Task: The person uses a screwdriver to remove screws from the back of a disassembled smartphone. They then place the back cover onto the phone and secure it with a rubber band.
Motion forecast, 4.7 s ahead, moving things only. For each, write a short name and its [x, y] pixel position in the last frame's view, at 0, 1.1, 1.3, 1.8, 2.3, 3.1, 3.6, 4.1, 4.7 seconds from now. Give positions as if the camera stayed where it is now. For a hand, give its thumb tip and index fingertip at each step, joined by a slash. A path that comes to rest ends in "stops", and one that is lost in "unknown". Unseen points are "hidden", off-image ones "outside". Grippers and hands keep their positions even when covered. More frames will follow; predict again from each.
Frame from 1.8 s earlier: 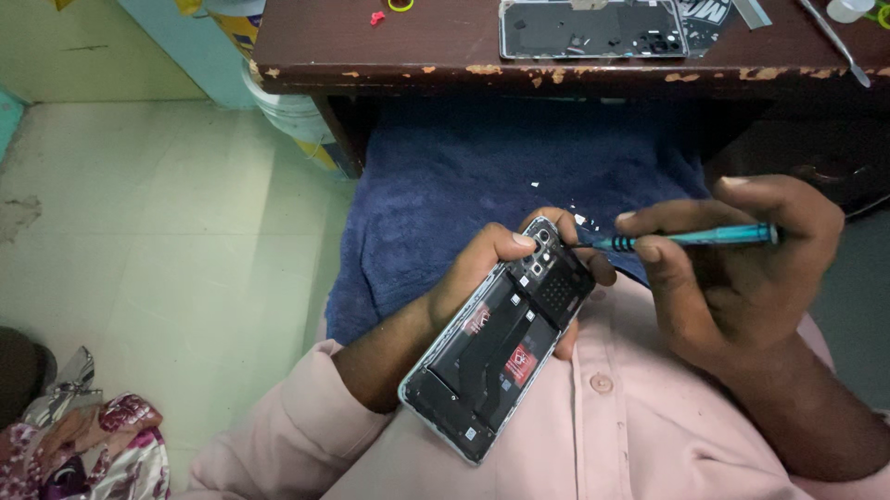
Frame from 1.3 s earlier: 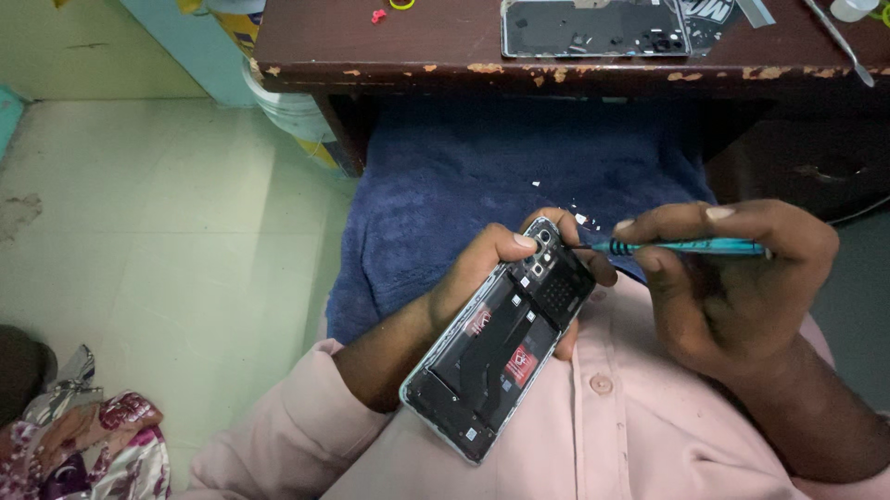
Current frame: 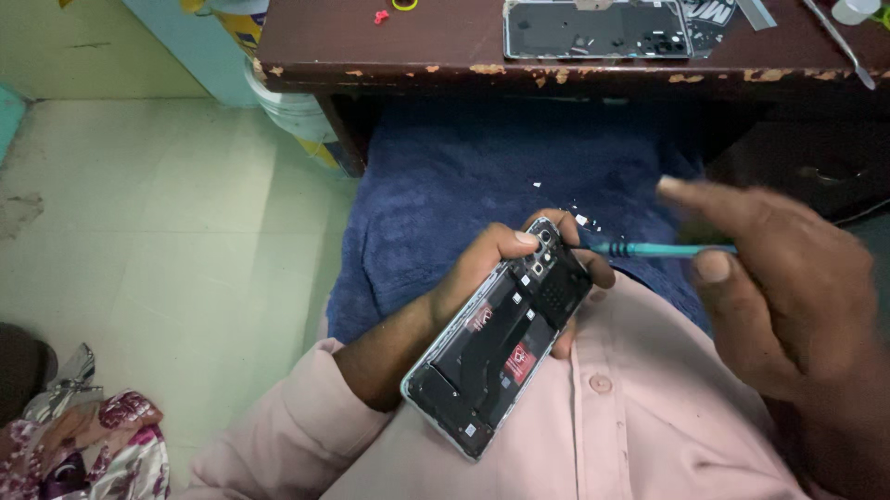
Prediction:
teal precision screwdriver: [674, 250] [669, 242] [667, 247] [669, 242] [656, 246] [678, 244] [658, 235] [659, 240] [666, 230]
right hand: [699, 246]/[680, 200] [696, 236]/[676, 186] [685, 235]/[663, 187] [686, 250]/[672, 191] [662, 244]/[655, 203] [659, 240]/[728, 190] [621, 247]/[700, 195] [605, 246]/[689, 208] [615, 237]/[717, 184]

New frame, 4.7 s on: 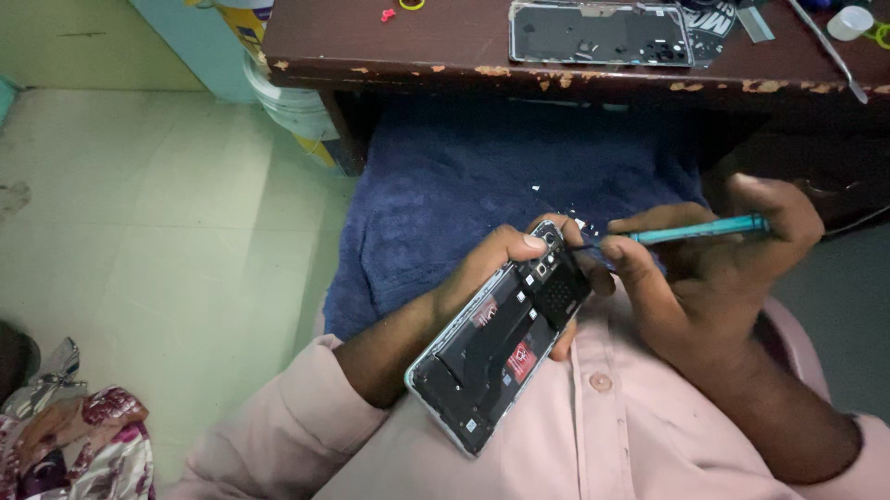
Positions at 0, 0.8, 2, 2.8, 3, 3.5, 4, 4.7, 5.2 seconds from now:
teal precision screwdriver: [674, 233] [681, 13] [566, 16] [621, 153] [655, 265] [621, 336] [584, 362] [608, 347] [613, 365]
right hand: [623, 239]/[728, 189] [657, 42]/[653, 28] [584, 35]/[588, 12] [610, 186]/[603, 166] [609, 281]/[607, 264] [599, 344]/[583, 319] [587, 375]/[567, 330] [597, 333]/[574, 316] [587, 354]/[564, 324]

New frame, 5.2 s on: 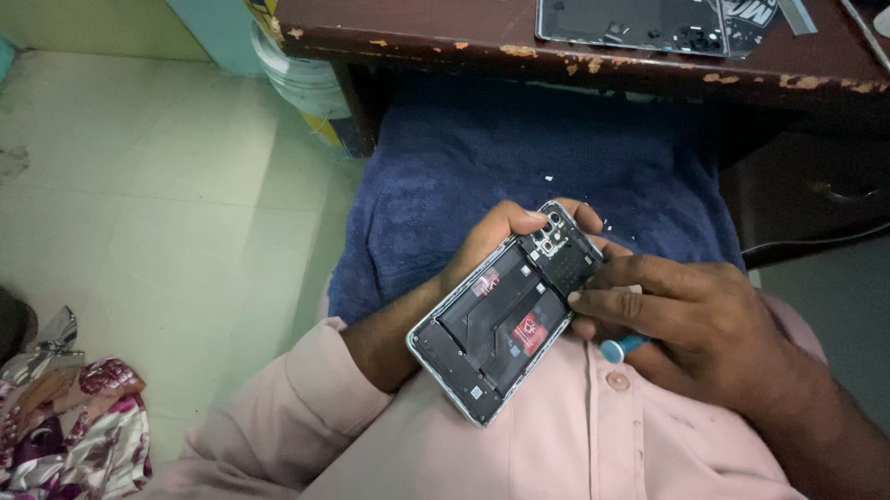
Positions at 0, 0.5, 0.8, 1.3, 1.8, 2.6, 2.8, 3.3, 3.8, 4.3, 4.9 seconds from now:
teal precision screwdriver: [627, 346] [721, 321] [745, 250] [690, 275] [683, 287] [672, 310] [669, 306] [675, 309] [672, 303] [669, 307] [668, 295]
right hand: [601, 335]/[579, 303] [715, 275]/[674, 253] [692, 255]/[838, 192] [644, 290]/[756, 219] [648, 302]/[721, 233] [691, 308]/[702, 287] [687, 310]/[680, 274] [704, 310]/[669, 265] [704, 314]/[678, 258] [690, 311]/[662, 263] [689, 302]/[673, 248]

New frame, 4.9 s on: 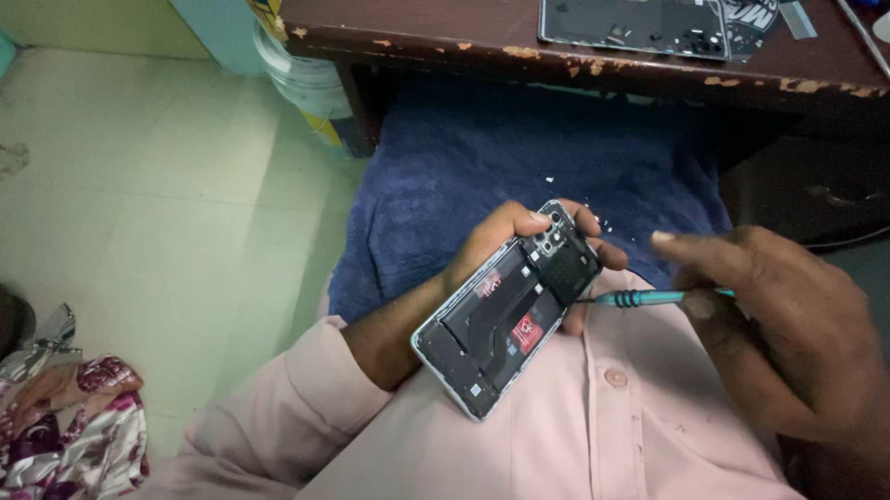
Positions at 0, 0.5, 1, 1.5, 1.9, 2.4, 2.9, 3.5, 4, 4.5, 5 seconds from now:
teal precision screwdriver: [670, 296] [668, 298] [681, 307] [673, 290] [676, 274] outside outside [663, 90] [667, 217] [682, 236] [676, 239]
left hand: [540, 213]/[592, 229] [539, 215]/[595, 228] [538, 216]/[584, 229] [539, 218]/[591, 228] [537, 217]/[592, 223] [540, 221]/[595, 226] [540, 219]/[596, 226] [544, 215]/[604, 230] [548, 196]/[621, 197] [564, 209]/[633, 217] [563, 210]/[630, 217]
right hand: [691, 302]/[675, 249] [677, 295]/[662, 266] [635, 306]/[723, 238] [621, 307]/[698, 240] [627, 299]/[717, 218] [722, 16]/outside outside outside [638, 236]/[627, 237] [649, 258]/[628, 261] [637, 260]/[619, 261]

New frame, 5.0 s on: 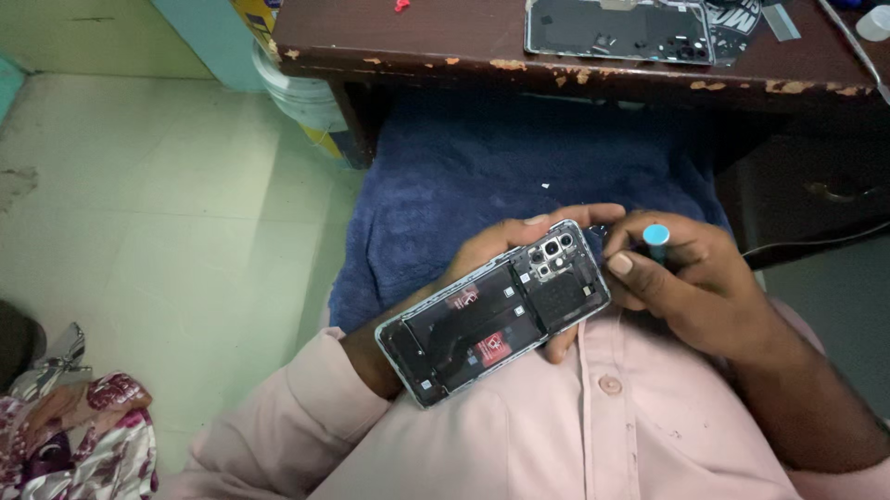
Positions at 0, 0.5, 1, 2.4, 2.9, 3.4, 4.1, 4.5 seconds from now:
teal precision screwdriver: [656, 242] [617, 266] [616, 258] [698, 240] [693, 239] [693, 236] [688, 237] [690, 266]
left hand: [544, 216]/[612, 221] [544, 218]/[612, 229] [544, 223]/[608, 235] [550, 219]/[597, 246] stops
right hand: [619, 263]/[602, 265] [602, 269]/[584, 252] [592, 272]/[577, 255] [675, 232]/[760, 197] [672, 229]/[743, 203] [676, 230]/[746, 200] [674, 232]/[737, 202] [666, 265]/[742, 247]

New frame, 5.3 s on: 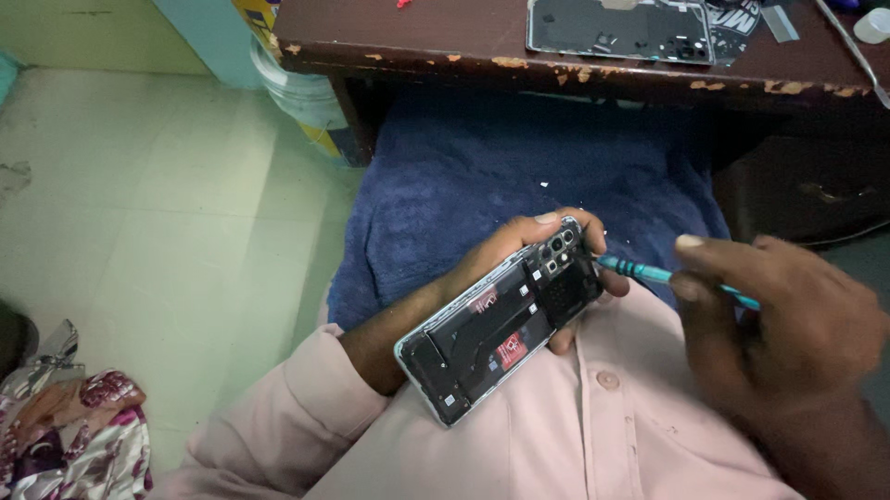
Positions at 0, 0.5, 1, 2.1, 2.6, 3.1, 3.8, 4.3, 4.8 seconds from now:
teal precision screwdriver: [674, 279] [676, 258] [670, 265] [669, 259] [669, 259] [662, 260] [674, 257] [671, 242] [743, 88]
left hand: [556, 214]/[591, 251] [549, 212]/[594, 244] [552, 210]/[600, 245] [551, 211]/[602, 242] [549, 211]/[603, 238] [550, 213]/[608, 242] [543, 207]/[606, 234] [546, 216]/[610, 231] [546, 204]/[615, 223]
right hand: [692, 273]/[698, 248] [715, 265]/[703, 205] [693, 260]/[671, 215] [696, 258]/[678, 209] [690, 248]/[679, 213] [676, 254]/[668, 223] [650, 243]/[726, 189] [613, 250]/[704, 204] [705, 110]/[715, 48]

